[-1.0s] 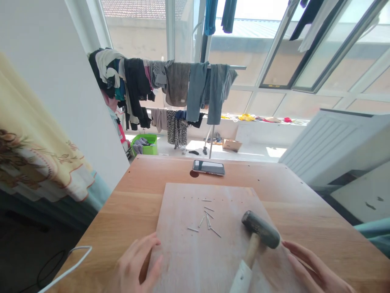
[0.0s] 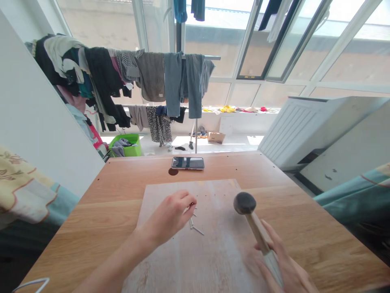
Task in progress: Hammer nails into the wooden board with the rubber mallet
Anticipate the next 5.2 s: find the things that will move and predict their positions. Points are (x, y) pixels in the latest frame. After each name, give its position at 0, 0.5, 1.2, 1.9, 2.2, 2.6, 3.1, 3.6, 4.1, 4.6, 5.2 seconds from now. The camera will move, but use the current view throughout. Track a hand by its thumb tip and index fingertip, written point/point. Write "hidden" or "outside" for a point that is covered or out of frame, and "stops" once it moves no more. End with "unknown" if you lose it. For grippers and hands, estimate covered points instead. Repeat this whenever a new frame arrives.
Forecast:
rubber mallet: (240, 228) (257, 224) (259, 217) (254, 212) (250, 204) (246, 207) (261, 216) (254, 222) (254, 222) (253, 215) (236, 202)
metal nail: (196, 206) (224, 195) stops
metal nail: (198, 231) (198, 231) (198, 231) (198, 231) (198, 231) (198, 231) (200, 224) (202, 217) (213, 192) stops
left hand: (194, 206)/(196, 210) (222, 195)/(228, 199) (226, 192)/(229, 192) (225, 195)/(230, 188) (224, 195)/(230, 189) (223, 196)/(231, 188) (208, 223)/(211, 218) (200, 215)/(203, 219) (210, 193)/(212, 197) (214, 194)/(219, 192) (215, 194)/(218, 189)

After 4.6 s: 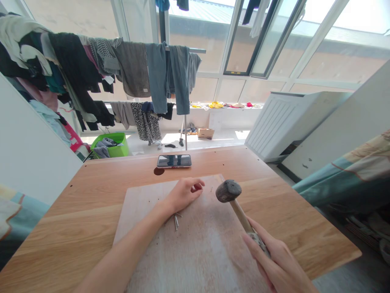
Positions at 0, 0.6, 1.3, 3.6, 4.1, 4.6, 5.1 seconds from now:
rubber mallet: (238, 211) (222, 199) (222, 200) (230, 223) (220, 205) (210, 200) (208, 206)
left hand: (200, 192)/(205, 189) (201, 192)/(205, 187) (200, 192)/(205, 188) (188, 192)/(188, 199) (191, 192)/(193, 191) (190, 192)/(193, 188) (182, 195)/(187, 189)
right hand: (244, 232)/(238, 218) (225, 218)/(221, 205) (225, 218)/(221, 205) (241, 259)/(232, 229) (225, 224)/(220, 210) (213, 219)/(211, 204) (213, 227)/(213, 211)

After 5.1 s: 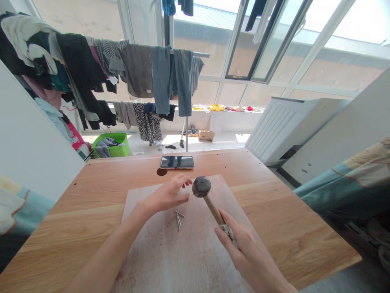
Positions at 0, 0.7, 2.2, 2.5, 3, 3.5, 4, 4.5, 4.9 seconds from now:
rubber mallet: (211, 207) (220, 223) (207, 203) (203, 202) (204, 208) (219, 220) (220, 217) (213, 218) (199, 207)
metal nail: hidden (180, 199) (185, 190) (184, 190) (184, 192) stops
metal nail: (180, 214) (180, 214) (180, 214) (180, 214) (180, 214) (179, 206) (173, 196) (177, 194) (176, 195)
left hand: (186, 196)/(190, 190) (173, 200)/(174, 202) (184, 195)/(189, 189) (184, 195)/(186, 192) (179, 203)/(182, 196) (169, 211)/(171, 209) (168, 199)/(170, 202) (175, 197)/(181, 189) (175, 197)/(179, 189)
right hand: (217, 228)/(216, 212) (229, 248)/(225, 230) (209, 222)/(206, 210) (206, 221)/(204, 207) (208, 227)/(206, 212) (227, 243)/(224, 225) (227, 242)/(225, 225) (220, 240)/(218, 224) (201, 228)/(200, 212)

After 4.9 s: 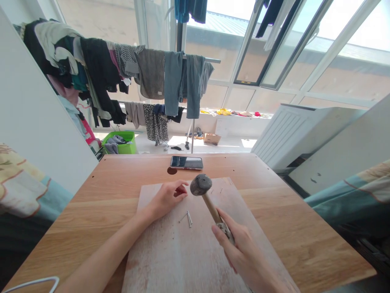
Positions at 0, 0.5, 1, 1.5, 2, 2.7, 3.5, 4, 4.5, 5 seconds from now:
rubber mallet: (210, 206) (203, 207) (203, 207) (214, 223) (215, 222) (208, 212) (194, 208) (224, 224) stops
metal nail: (183, 218) (183, 218) (183, 218) (186, 220) (176, 197) stops
metal nail: (189, 221) (189, 221) (189, 221) (189, 221) (189, 221) (189, 221) (189, 221) (182, 211) (176, 203) (171, 195)
left hand: (185, 195)/(189, 188) (185, 195)/(187, 192) (185, 196)/(187, 187) (177, 223)/(181, 224) (170, 198)/(172, 203) (177, 197)/(182, 192) (175, 197)/(179, 191) (190, 216)/(189, 220) (191, 222)/(189, 228) (170, 195)/(170, 197)
right hand: (214, 225)/(211, 211) (206, 224)/(203, 210) (206, 225)/(204, 211) (222, 245)/(219, 229) (222, 244)/(220, 228) (214, 233)/(211, 220) (200, 226)/(195, 214) (233, 252)/(228, 231) unknown

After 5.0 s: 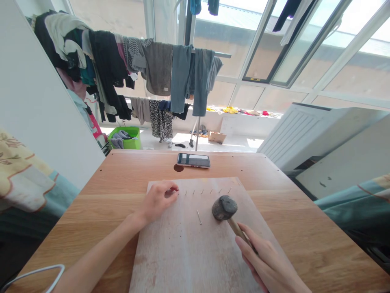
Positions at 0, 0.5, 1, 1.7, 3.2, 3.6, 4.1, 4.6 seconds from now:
rubber mallet: (235, 227) (234, 225) (197, 199) (218, 213) (196, 200) (189, 199) (190, 199) (186, 202)
metal nail: (199, 217) (199, 217) (199, 217) (199, 217) (170, 194) stops
left hand: (177, 192)/(178, 193) (179, 193)/(179, 195) (178, 194)/(180, 196) (180, 198)/(180, 194) (168, 195)/(171, 196) (167, 195)/(170, 192) (167, 195)/(171, 190) (166, 196)/(167, 196)
right hand: (237, 234)/(232, 225) (234, 232)/(230, 232) (197, 206)/(193, 210) (217, 222)/(212, 218) (194, 207)/(191, 210) (187, 207)/(184, 209) (188, 206)/(185, 209) (186, 210)/(182, 211)

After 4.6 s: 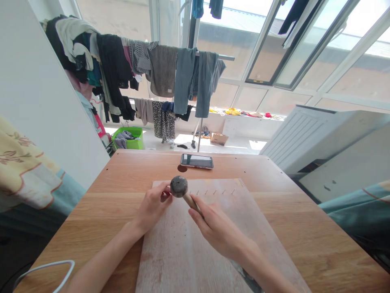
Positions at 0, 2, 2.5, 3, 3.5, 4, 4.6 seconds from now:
rubber mallet: (191, 203) (243, 233) stops
wooden board: (204, 236) (283, 236) (279, 235) (215, 235) (209, 228) stops
metal nail: (172, 193) hidden (180, 190) (180, 190) (180, 190) hidden hidden
left hand: (170, 196)/(172, 196) (255, 256)/(249, 235) (252, 244)/(247, 230) (160, 243)/(162, 231) (181, 192)/(182, 188) (185, 189)/(185, 189) (194, 190)/(193, 189)
right hand: (191, 210)/(187, 211) (359, 255)/(338, 242) (352, 252)/(347, 246) (302, 276)/(297, 257) (228, 185)/(225, 180) (219, 185)/(218, 183) (208, 189)/(206, 186)

